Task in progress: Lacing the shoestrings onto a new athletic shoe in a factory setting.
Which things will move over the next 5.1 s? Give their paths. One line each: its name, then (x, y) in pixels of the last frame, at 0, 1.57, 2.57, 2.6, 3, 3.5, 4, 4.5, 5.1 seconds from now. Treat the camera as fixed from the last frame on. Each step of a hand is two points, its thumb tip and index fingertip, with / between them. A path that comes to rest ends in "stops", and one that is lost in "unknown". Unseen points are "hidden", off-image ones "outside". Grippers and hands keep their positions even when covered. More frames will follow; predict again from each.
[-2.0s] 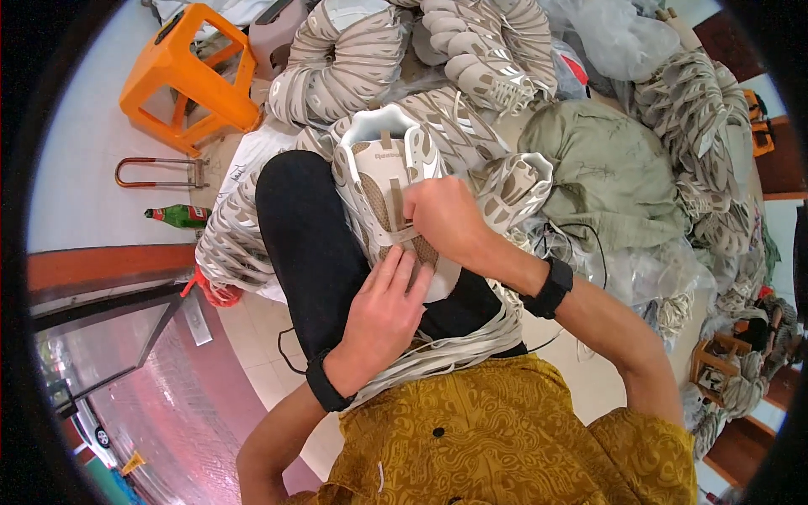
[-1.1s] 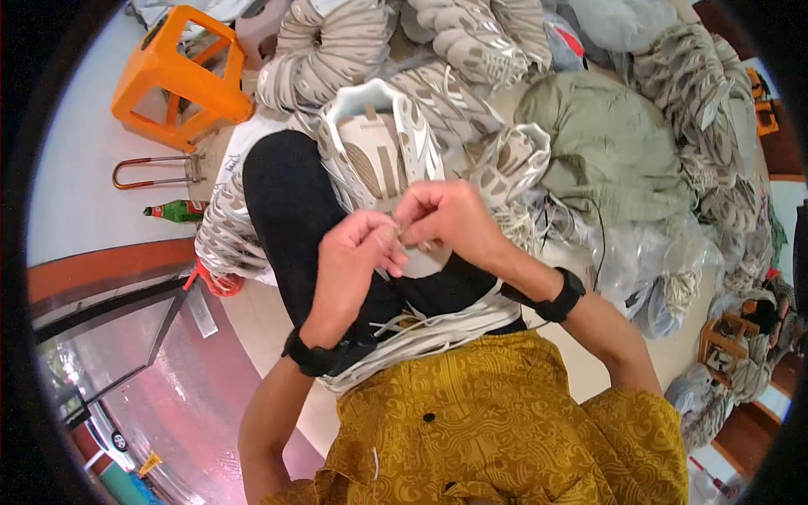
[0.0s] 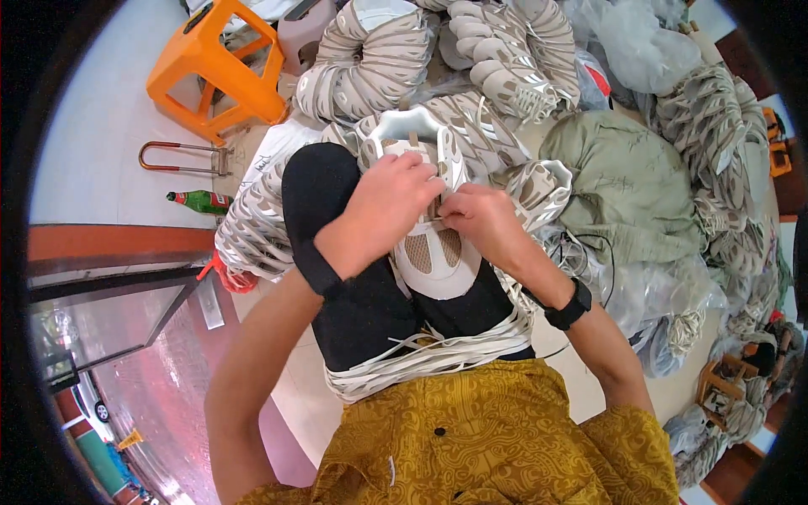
beige and white athletic shoe upper: (424, 202) (420, 198) (418, 199) (417, 200) (422, 197) (423, 190) (434, 185) (431, 191) (429, 197)
cream flat shoelaces: (436, 220) (427, 222) (415, 226) (414, 226) (432, 211) (447, 205) (451, 193) (450, 209) (468, 231)
left hand: (419, 201)/(434, 188) (404, 233)/(406, 225) (404, 268)/(413, 233) (404, 267)/(412, 233) (411, 231)/(410, 223) (431, 226)/(425, 219) (440, 220)/(435, 212) (431, 225)/(431, 208) (421, 264)/(419, 235)
right hand: (449, 217)/(449, 211) (441, 214)/(439, 208) (435, 209)/(426, 207) (433, 210)/(425, 207) (438, 213)/(438, 203) (447, 203)/(443, 191) (451, 198)/(447, 188) (452, 215)/(444, 194) (384, 284)/(374, 274)

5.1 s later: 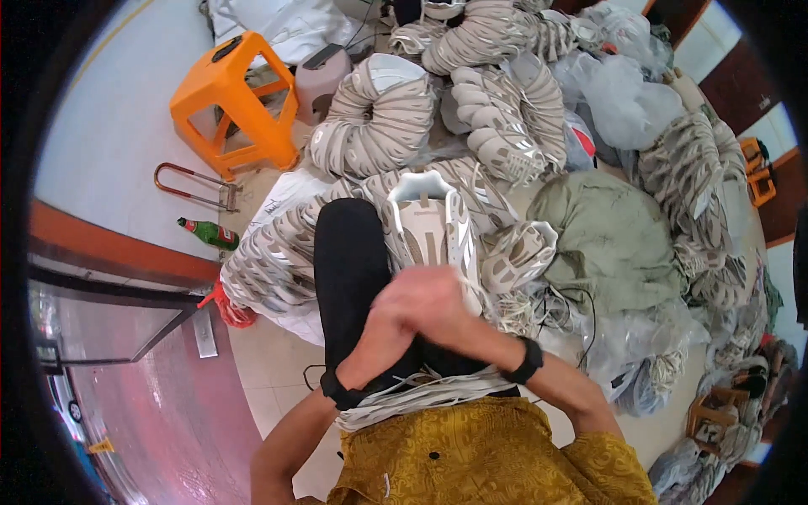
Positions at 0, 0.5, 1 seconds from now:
cream flat shoelaces: (462, 285) (400, 276) (391, 271)
left hand: (421, 312)/(420, 287) (197, 255)/(211, 244) (99, 258)/(104, 247)
right hand: (391, 326)/(383, 317) (481, 307)/(475, 281) (479, 297)/(471, 285)

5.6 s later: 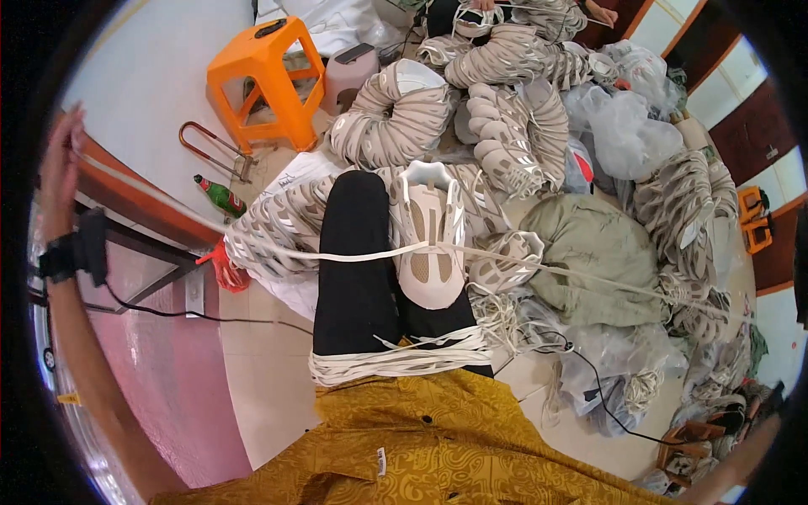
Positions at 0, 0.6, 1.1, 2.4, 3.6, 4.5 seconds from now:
cream flat shoelaces: (427, 247) (407, 251) (413, 252) (409, 253) (403, 254) (413, 240)
right hand: (764, 336)/(765, 332) (423, 247)/(415, 232) (429, 249)/(423, 230) (419, 247)/(411, 232) (407, 241)/(402, 234) (418, 228)/(412, 223)

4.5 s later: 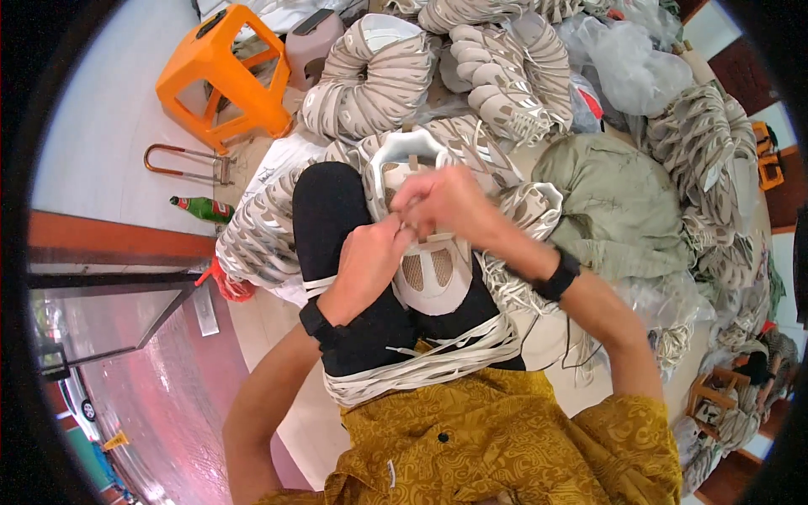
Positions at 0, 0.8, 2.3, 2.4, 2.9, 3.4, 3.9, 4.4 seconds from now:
cream flat shoelaces: (412, 230) (439, 247) (445, 242) (446, 242) (432, 232) (436, 218) stops
left hand: (411, 238)/(396, 238) (429, 229)/(418, 237) (440, 229)/(436, 231) (438, 234)/(432, 239) (425, 228)/(422, 230) (428, 202)/(434, 197) (436, 213)/(449, 206) (445, 211)/(447, 217)
right hand: (415, 216)/(407, 211) (449, 247)/(451, 250) (455, 240)/(462, 234) (455, 239)/(463, 234) (439, 240)/(443, 235) (442, 214)/(443, 210) (447, 210)/(451, 207) (447, 204)/(441, 192)

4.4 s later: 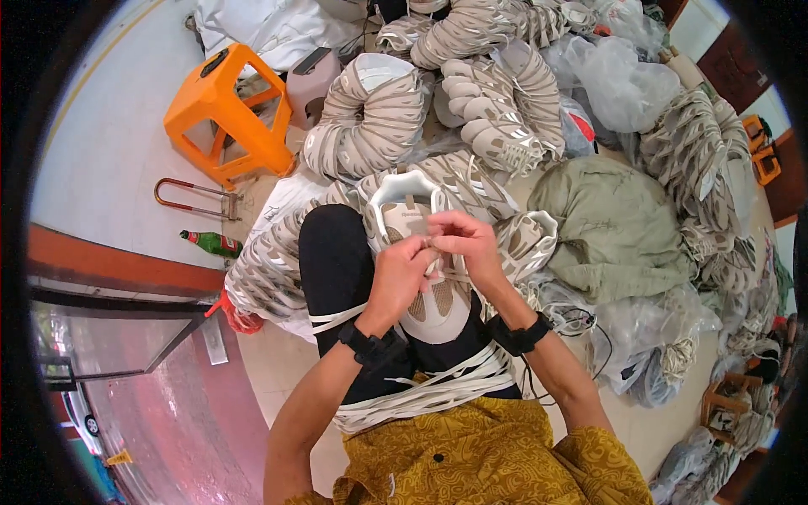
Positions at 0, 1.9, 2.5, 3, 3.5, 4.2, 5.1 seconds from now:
cream flat shoelaces: (432, 258) (437, 217) (442, 223) (454, 218) (450, 224) (461, 219) (469, 220)
left hand: (434, 249)/(437, 255) (399, 286)/(399, 285) (369, 278)/(374, 269) (402, 285)/(402, 281) (378, 291)/(382, 281) (403, 281)/(405, 277) (425, 284)/(427, 279)
right hand: (436, 243)/(431, 232) outside (440, 8)/(461, 20) (445, 38)/(427, 40) outside/(490, 15) (456, 24)/(480, 35) (464, 7)/(470, 14)

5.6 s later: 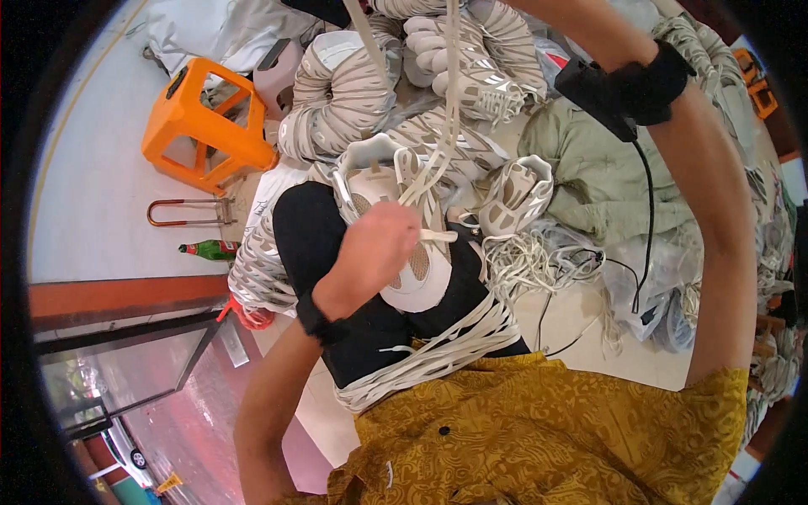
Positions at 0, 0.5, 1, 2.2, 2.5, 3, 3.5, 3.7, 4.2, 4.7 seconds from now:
beige and white athletic shoe upper: (396, 220) (386, 225) (378, 231) (378, 231) (388, 224) stops
cream flat shoelaces: (437, 164) (417, 174) (406, 182) (410, 179) (408, 182) (409, 179) (399, 183) (395, 183) (395, 182) (406, 181)
left hand: (409, 237)/(409, 238) (369, 245)/(367, 235) (341, 276)/(346, 266) (365, 260)/(361, 261) (373, 259)/(370, 255) (355, 246)/(355, 232) (338, 265)/(342, 247) (329, 271)/(339, 253) (374, 262)/(368, 252) (363, 259)/(360, 259)
right hand: outside outside outside outside outside (308, 2)/(318, 7) outside outside (254, 8)/(266, 8) (273, 7)/(289, 6)

